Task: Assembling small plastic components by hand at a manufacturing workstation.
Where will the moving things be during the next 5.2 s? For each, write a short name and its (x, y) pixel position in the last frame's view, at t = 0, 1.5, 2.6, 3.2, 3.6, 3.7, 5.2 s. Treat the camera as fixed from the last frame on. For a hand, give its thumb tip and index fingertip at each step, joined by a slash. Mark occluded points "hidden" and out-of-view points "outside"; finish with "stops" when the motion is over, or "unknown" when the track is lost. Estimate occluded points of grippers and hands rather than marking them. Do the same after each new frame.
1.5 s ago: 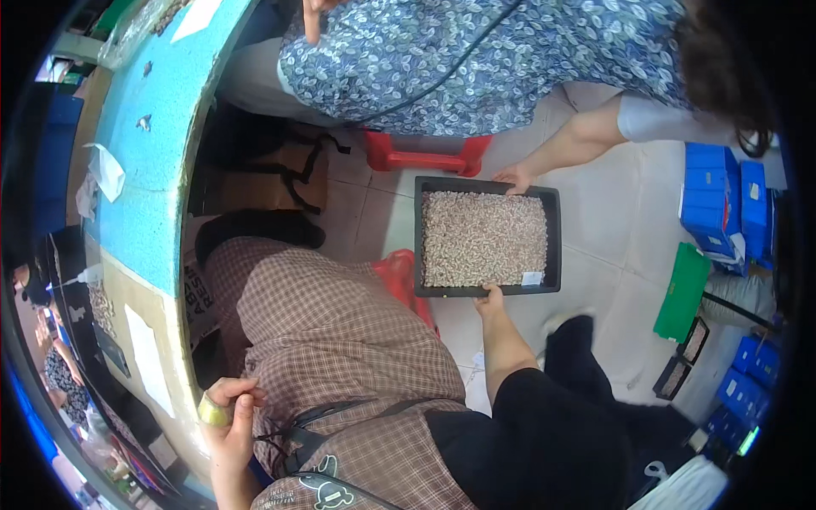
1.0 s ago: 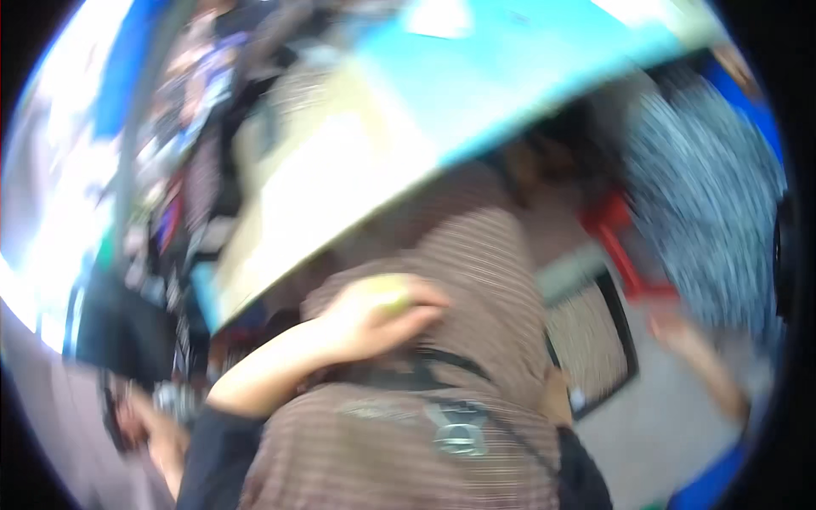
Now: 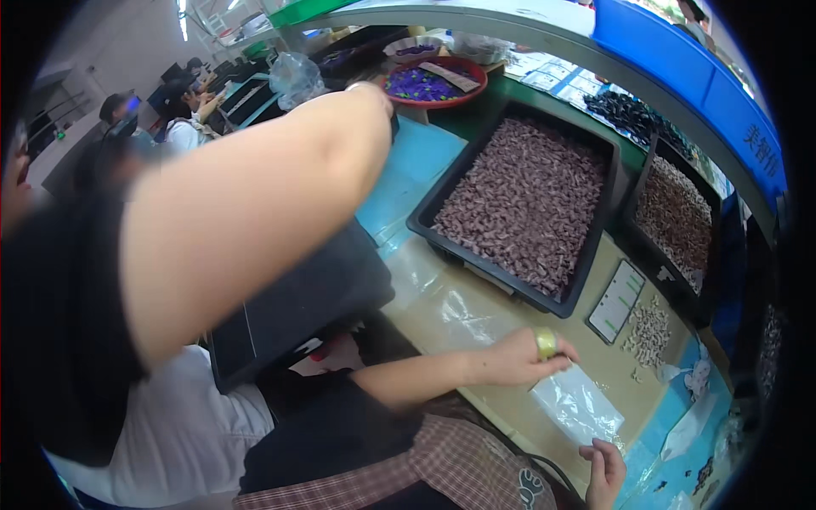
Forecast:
small purple plastic part: hidden hidden (612, 400) (602, 409) (585, 413) (581, 411) (595, 420)
small white plastic part: hidden (641, 377) (629, 434) (577, 430) (579, 439) (605, 440) (615, 446)
left hand: (565, 368)/(572, 362) (523, 245)/(528, 236) (588, 407)/(592, 399) (580, 419)/(587, 410) (564, 427)/(568, 414) (561, 419)/(566, 410) (568, 418)/(579, 412)
right hand: (600, 457)/(597, 447) (640, 394)/(644, 381) (629, 435)/(632, 428) (574, 438)/(587, 423) (576, 445)/(586, 434) (603, 445)/(610, 437) (611, 452)/(618, 443)

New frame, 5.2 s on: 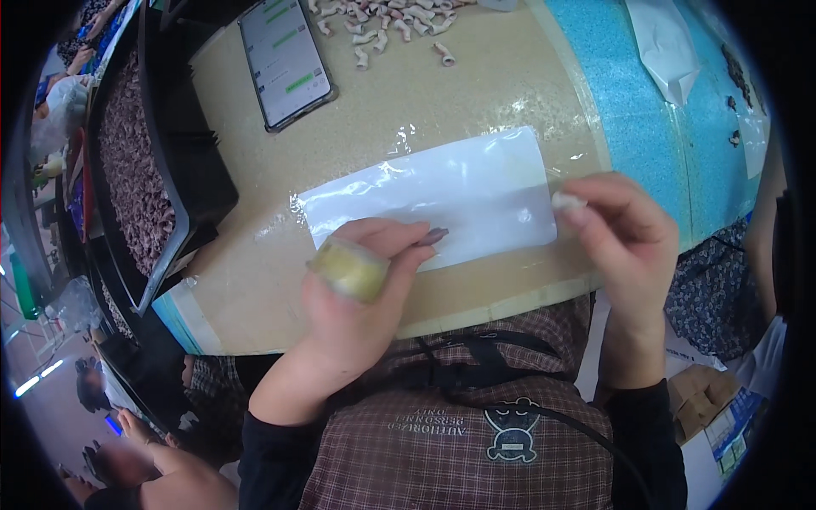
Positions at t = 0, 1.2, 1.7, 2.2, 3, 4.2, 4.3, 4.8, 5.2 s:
small purple plastic part: (432, 236) (429, 306) (436, 300) (572, 225) (718, 143) stops
small white plastic part: (566, 201) (456, 308) (467, 297) hidden hidden hidden hidden hidden hidden
small purple plastic part: hidden hidden hidden hidden hidden (233, 263) (274, 273) (348, 289) (372, 283)
small white plastic part: hidden hidden hidden hidden hidden (602, 165) (600, 168) (598, 186) (564, 196)
left hand: (415, 254)/(415, 232) (429, 326)/(413, 298) (428, 325)/(420, 292) (473, 316)/(463, 243) (174, 192)/(169, 173) (241, 290)/(231, 232) (286, 304)/(279, 251) (358, 302)/(347, 274) (372, 297)/(372, 265)
right hand: (572, 216)/(565, 191) (465, 313)/(459, 302) (471, 315)/(475, 294) (595, 230)/(601, 215) (459, 67)/(437, 39) (603, 173)/(606, 168) (598, 175)/(598, 168) (597, 185)/(585, 178) (571, 201)/(549, 181)

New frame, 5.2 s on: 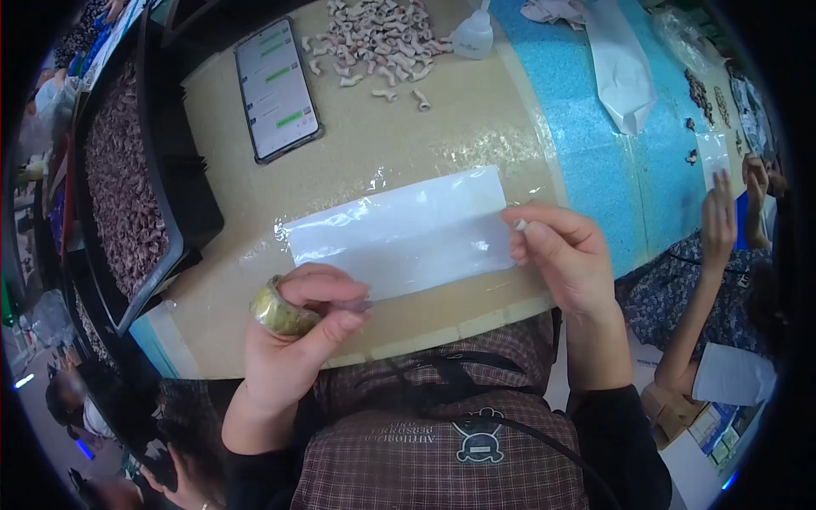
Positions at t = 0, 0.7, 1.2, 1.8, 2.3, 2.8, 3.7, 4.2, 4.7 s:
small purple plastic part: (353, 305) (404, 264) (395, 272) (399, 304) (393, 303) (427, 331) hidden hidden hidden
small white plastic part: (520, 226) (525, 218) (495, 270) (423, 307) (419, 305) (439, 331) hidden hidden hidden
left hand: (353, 318)/(353, 290) (392, 278)/(394, 257) (391, 286)/(388, 260) (392, 323)/(388, 298) (389, 321)/(381, 292) (436, 355)/(433, 317) (161, 215)/(155, 197) (155, 207)/(152, 194) (120, 241)/(134, 228)
right hand: (527, 229)/(508, 214) (533, 228)/(533, 212) (501, 279)/(501, 259) (431, 316)/(426, 297) (418, 316)/(415, 293) (452, 335)/(458, 318) (429, 114)/(416, 86) (510, 147)/(500, 128) (566, 195)/(558, 179)

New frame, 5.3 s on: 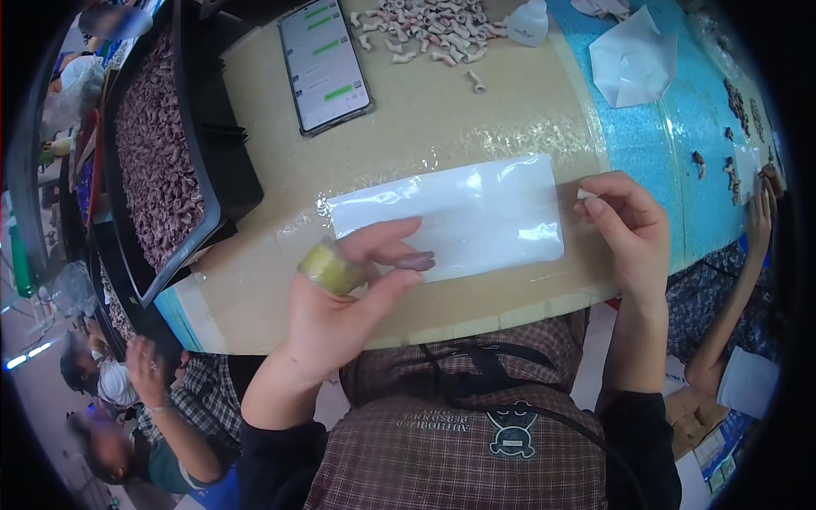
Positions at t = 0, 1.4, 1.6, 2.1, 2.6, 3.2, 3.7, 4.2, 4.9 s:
small purple plastic part: (414, 261) (448, 290) (459, 302) (540, 228) (526, 205) (615, 181) (679, 164) stops
small white plastic part: (585, 194) (473, 294) (478, 305) (554, 230) hidden hidden (682, 177) stops
left hand: (417, 280)/(415, 252) (445, 309)/(446, 279) (452, 327)/(450, 297) (484, 304)/(478, 269) (470, 310)/(461, 269) (200, 174)/(197, 148) (202, 170)/(202, 151) (226, 113)/(230, 102) (238, 133)/(239, 126)
right hand: (592, 202)/(585, 183) (485, 303)/(486, 285) (488, 308)/(491, 292) (520, 284)/(535, 265) (521, 243)/(529, 245) (554, 152)/(550, 119) (466, 123)/(465, 107) (606, 80)/(599, 60) (644, 84)/(636, 66)

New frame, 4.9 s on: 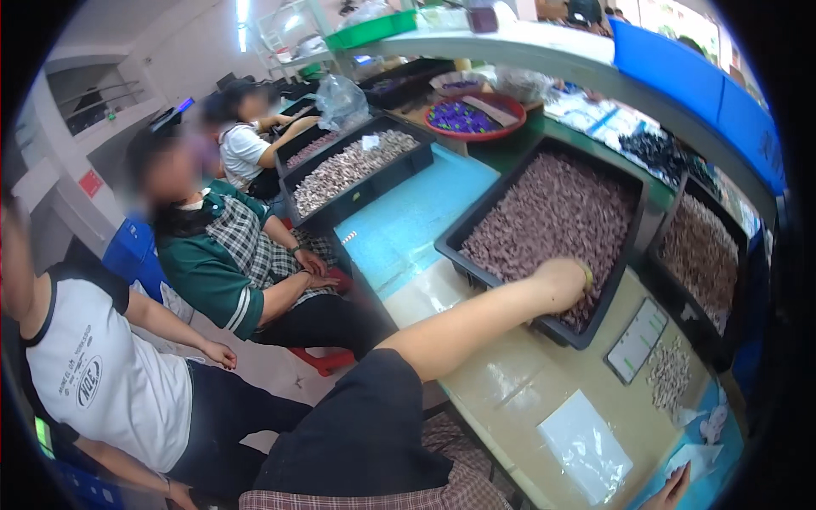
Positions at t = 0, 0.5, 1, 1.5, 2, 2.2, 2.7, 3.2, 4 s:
small purple plastic part: hidden (583, 299) (598, 412) (580, 430) (564, 444) (567, 451) (567, 455) (576, 451) (563, 467)
small white plastic part: hidden hidden hidden hidden (634, 480) (633, 475) (630, 475) (582, 482) (562, 476)
left hand: (577, 297)/(578, 292) (582, 294)/(591, 295) (601, 396)/(603, 401) (574, 405)/(581, 399) (571, 444)/(580, 438) (569, 447)/(579, 445) (568, 451)/(582, 449) (587, 454)/(593, 445) (568, 468)/(577, 459)
right hand: (684, 469)/(689, 460) (675, 471)/(680, 462) (680, 476)/(685, 464) (677, 470)/(682, 460) (631, 482)/(639, 478) (633, 478)/(638, 474) (631, 479)/(636, 475) (591, 486)/(603, 478) (569, 477)/(583, 472)

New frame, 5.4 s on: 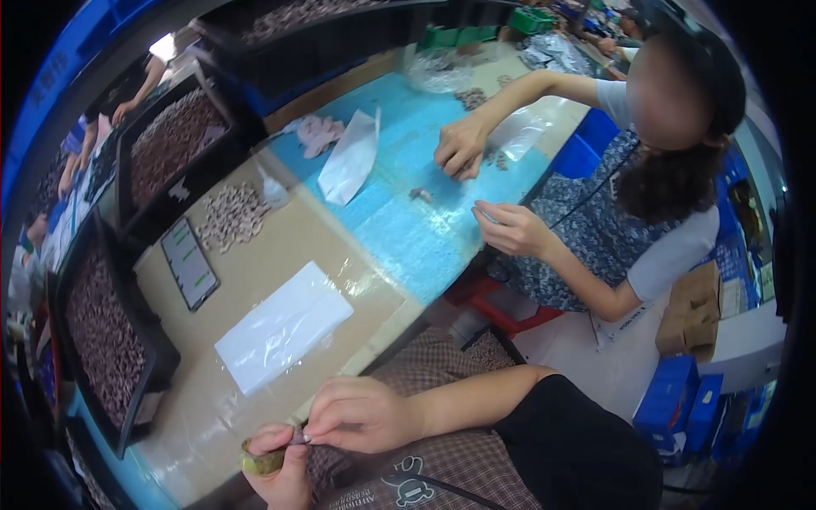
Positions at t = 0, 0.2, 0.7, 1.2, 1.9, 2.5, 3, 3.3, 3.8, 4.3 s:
small purple plastic part: (297, 436) (301, 425) (346, 227) (393, 209) (382, 207) hidden hidden hidden hidden hidden
small white plastic part: (307, 437) (311, 427) (353, 236) (394, 217) (386, 216) hidden hidden hidden hidden hidden
handful of purple-and-white assembled parts: hidden hidden hidden (441, 178) (412, 200) (445, 163) (142, 467) (147, 479) stops
left hand: (291, 442)/(280, 434) (300, 436)/(284, 425) (343, 227)/(341, 220) (394, 192)/(388, 184) (332, 332)/(335, 315) (244, 454)/(238, 441) (168, 494)/(157, 492) (170, 489)/(156, 486) (165, 475)/(141, 484) (164, 498)/(157, 496)
right hand: (320, 441)/(320, 434) (321, 429)/(320, 419) (411, 299)/(407, 289) (454, 226)/(453, 214) (414, 207)/(410, 186) (428, 142)/(423, 146) (147, 471)/(141, 459) (152, 478)/(132, 463) (147, 461)/(136, 437) outside

